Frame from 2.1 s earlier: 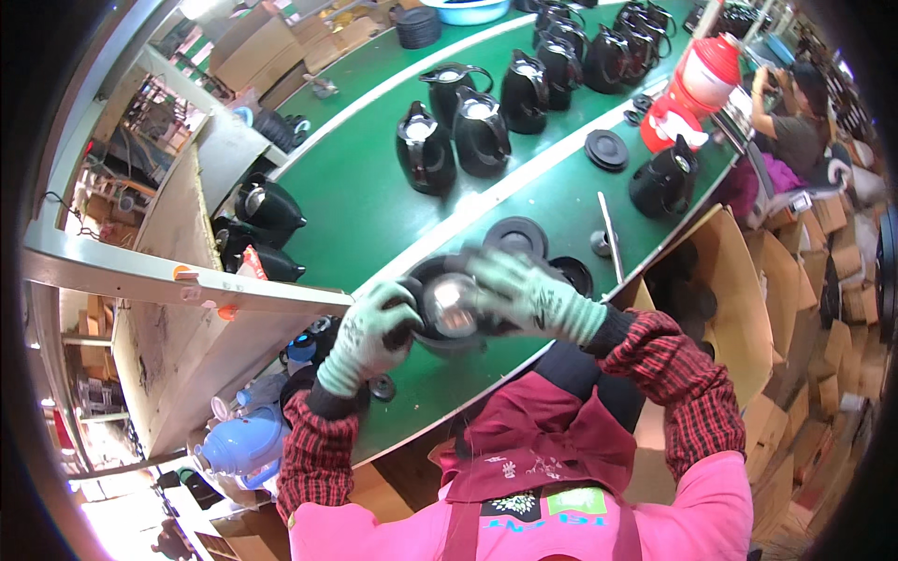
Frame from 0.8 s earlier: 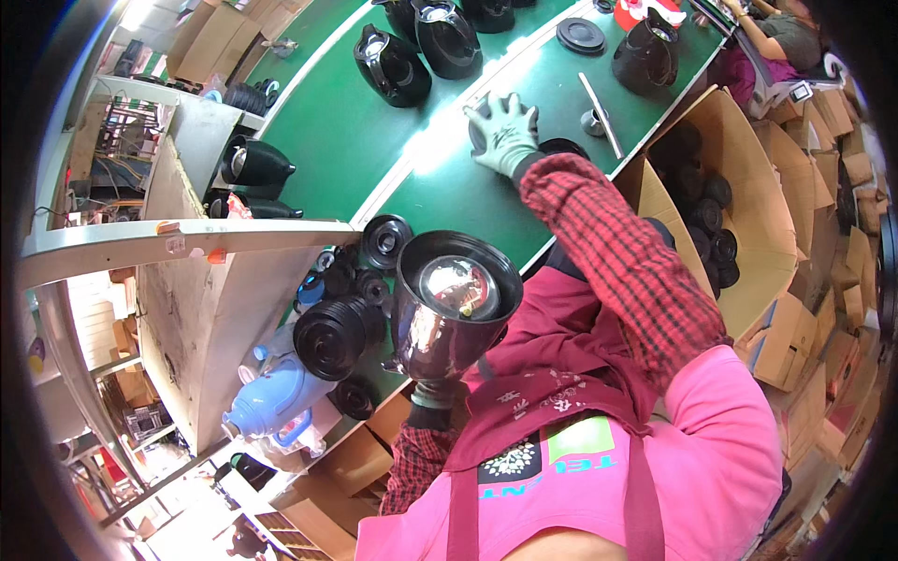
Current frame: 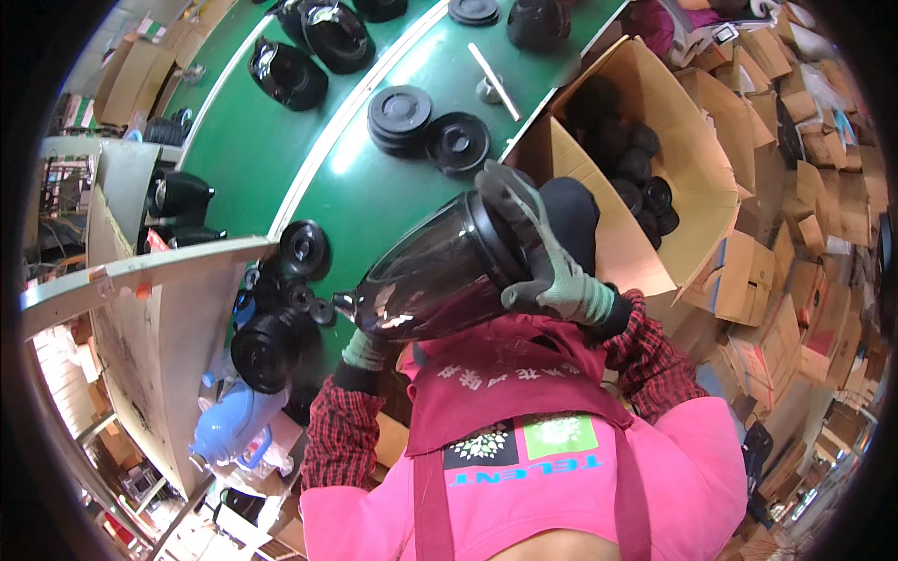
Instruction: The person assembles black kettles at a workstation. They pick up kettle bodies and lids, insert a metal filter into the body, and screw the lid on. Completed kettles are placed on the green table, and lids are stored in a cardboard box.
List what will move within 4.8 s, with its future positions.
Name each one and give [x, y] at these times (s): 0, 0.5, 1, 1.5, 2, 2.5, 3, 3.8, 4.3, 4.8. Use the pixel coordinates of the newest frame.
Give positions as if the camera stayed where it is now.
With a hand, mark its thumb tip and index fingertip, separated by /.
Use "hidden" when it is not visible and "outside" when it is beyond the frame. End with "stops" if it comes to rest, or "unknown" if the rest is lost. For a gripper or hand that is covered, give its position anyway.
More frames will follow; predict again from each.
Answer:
black kettle body: [428, 273] [452, 260] [462, 283] [489, 285] [492, 275] [503, 287] [503, 268] [534, 278] [545, 294] [545, 294]
round black screw-on lid: [502, 238] [542, 242] [537, 264] [569, 252] [580, 249] [573, 256] [575, 239] [542, 248] [533, 260] [529, 268]
metal T-handle wrench: [492, 86] [492, 86] [492, 86] [492, 86] [492, 86] [492, 86] [492, 86] [492, 86] [540, 235] [536, 241]
left hand: [423, 313]/[423, 283] [407, 275]/[409, 249] [435, 272]/[438, 246] [411, 267]/[418, 232] [415, 267]/[411, 235] [435, 273]/[434, 223] [416, 263]/[417, 232] [543, 303]/[531, 227] [530, 204]/[534, 184] [513, 224]/[519, 205]
right hand: [492, 307]/[484, 191] [523, 296]/[520, 194] [524, 299]/[541, 201] [552, 207]/[509, 194] [577, 213]/[533, 180] [565, 195]/[522, 189] [591, 227]/[554, 191] [506, 111]/[528, 97] [567, 247]/[561, 213] [552, 271]/[544, 205]

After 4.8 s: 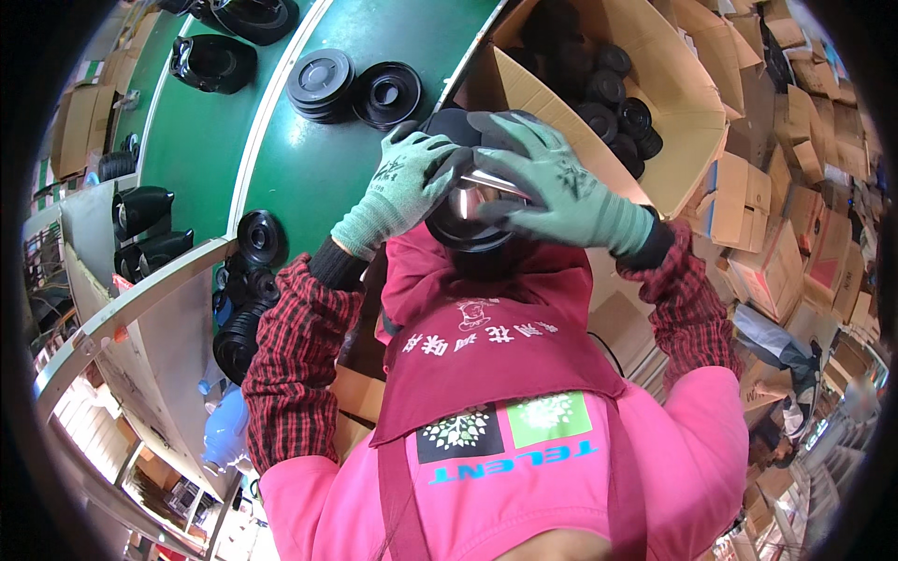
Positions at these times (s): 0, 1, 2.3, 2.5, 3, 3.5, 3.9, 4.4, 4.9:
black kettle body: [484, 255] [484, 255] [392, 213] [243, 157] [210, 97] [221, 65] stops
black kettle body: [143, 210] [143, 210] [143, 210] [143, 210] [143, 210] [138, 203] [208, 171] [385, 201] [389, 268]
round black screw-on lid: [474, 222] [471, 238] [391, 185] hidden hidden hidden hidden hidden hidden
metal T-handle wrench: [477, 191] [475, 217] [419, 33] stops
left hand: [452, 174]/[459, 152] [453, 164]/[467, 140] [385, 249]/[340, 204] [215, 187]/[239, 167] [208, 112]/[228, 96] [144, 200]/[130, 210] [242, 199]/[228, 178] [343, 279]/[329, 241] [359, 285]/[358, 262]
right hand: [494, 226]/[476, 150] [540, 215]/[530, 221] [431, 60]/[425, 27] [327, 135]/[311, 85] [228, 97]/[238, 77] [323, 106]/[310, 89] [292, 174]/[237, 142] [449, 204]/[434, 156] [418, 221]/[397, 207]

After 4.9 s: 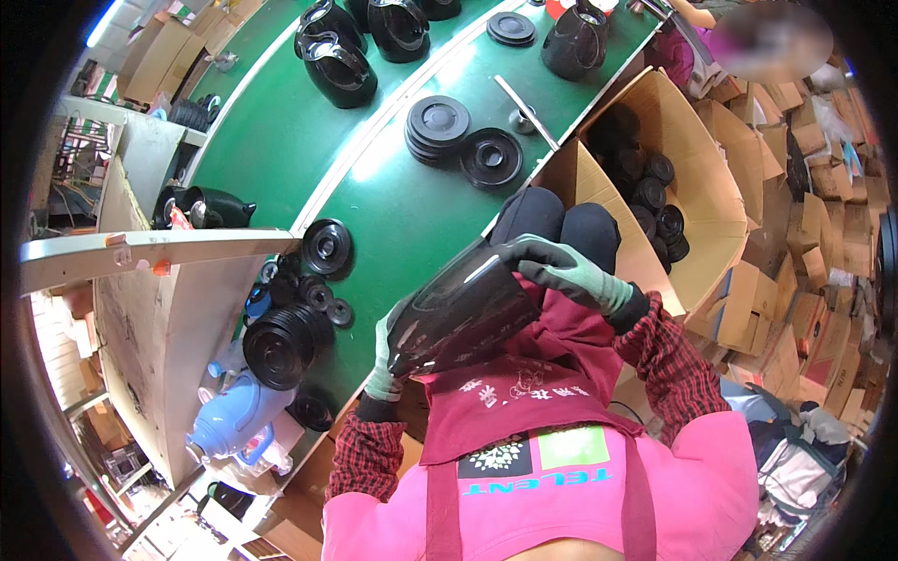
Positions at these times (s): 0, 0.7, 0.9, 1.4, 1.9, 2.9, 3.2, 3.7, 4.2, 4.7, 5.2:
black kettle body: [463, 309] [411, 276] [452, 272] [491, 290] [526, 325] [543, 299] [535, 292] [579, 279] [601, 283] [566, 289] [579, 300]
round black screw-on lid: [438, 121] [461, 168] [516, 238] [561, 262] [584, 308] [585, 290] [574, 282] [611, 268] [643, 255] [554, 279] [559, 273]
metal T-handle wrench: [525, 116] [525, 116] [525, 116] [525, 116] [525, 116] [525, 116] [525, 116] [525, 116] [525, 116] [531, 114] [574, 238]
left hand: [415, 321]/[417, 300] [404, 308]/[406, 281] [435, 303]/[437, 269] [438, 310]/[432, 274] [473, 318]/[479, 259] [477, 299]/[475, 235] [473, 292]/[474, 243] [574, 356]/[582, 288] [549, 359]/[551, 322] [563, 294]/[541, 229] [558, 224]/[555, 206]
right hand: [519, 270]/[499, 254] [463, 207]/[450, 128] [513, 296]/[504, 188] [579, 307]/[547, 224] [561, 242]/[529, 250] [586, 227]/[543, 219] [582, 258]/[556, 229] [583, 276]/[569, 248] [624, 255]/[606, 230] [527, 128]/[546, 115] [584, 245]/[567, 220]

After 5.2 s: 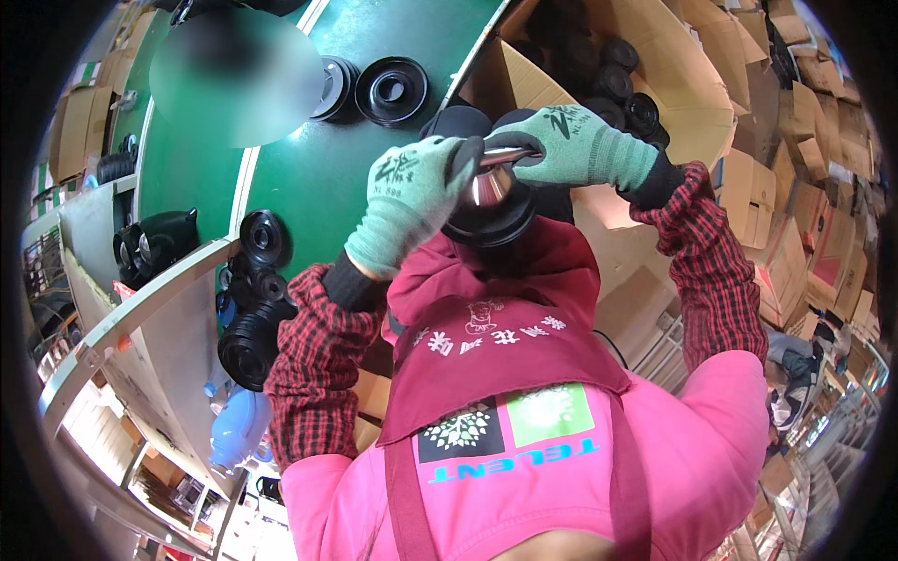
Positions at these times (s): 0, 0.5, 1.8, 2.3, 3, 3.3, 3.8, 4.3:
black kettle body: [491, 236] [491, 236] [491, 236] [502, 235] [273, 181] [242, 183] [178, 99] [152, 106]
black kettle body: [168, 236] [168, 236] [168, 236] [168, 236] [168, 236] [168, 236] [168, 236] [180, 162]
round black screw-on lid: [490, 210] [496, 212] [461, 228] [486, 206] hidden hidden hidden hidden
metal T-handle wrench: [490, 170] [497, 176] [456, 208] [460, 32] [426, 19] stops
left hand: [467, 156]/[462, 134] [473, 181]/[462, 168] [436, 208]/[450, 173] [467, 233]/[452, 163] [264, 207]/[269, 195] [280, 188]/[242, 171] [178, 105]/[146, 110] [213, 175]/[206, 165]
right hand: [513, 171]/[489, 144] [510, 151]/[476, 137] [463, 179]/[480, 166] [482, 61]/[498, 48] [334, 172]/[329, 143] [318, 186]/[320, 150] [452, 109]/[452, 96] [353, 124]/[341, 80]

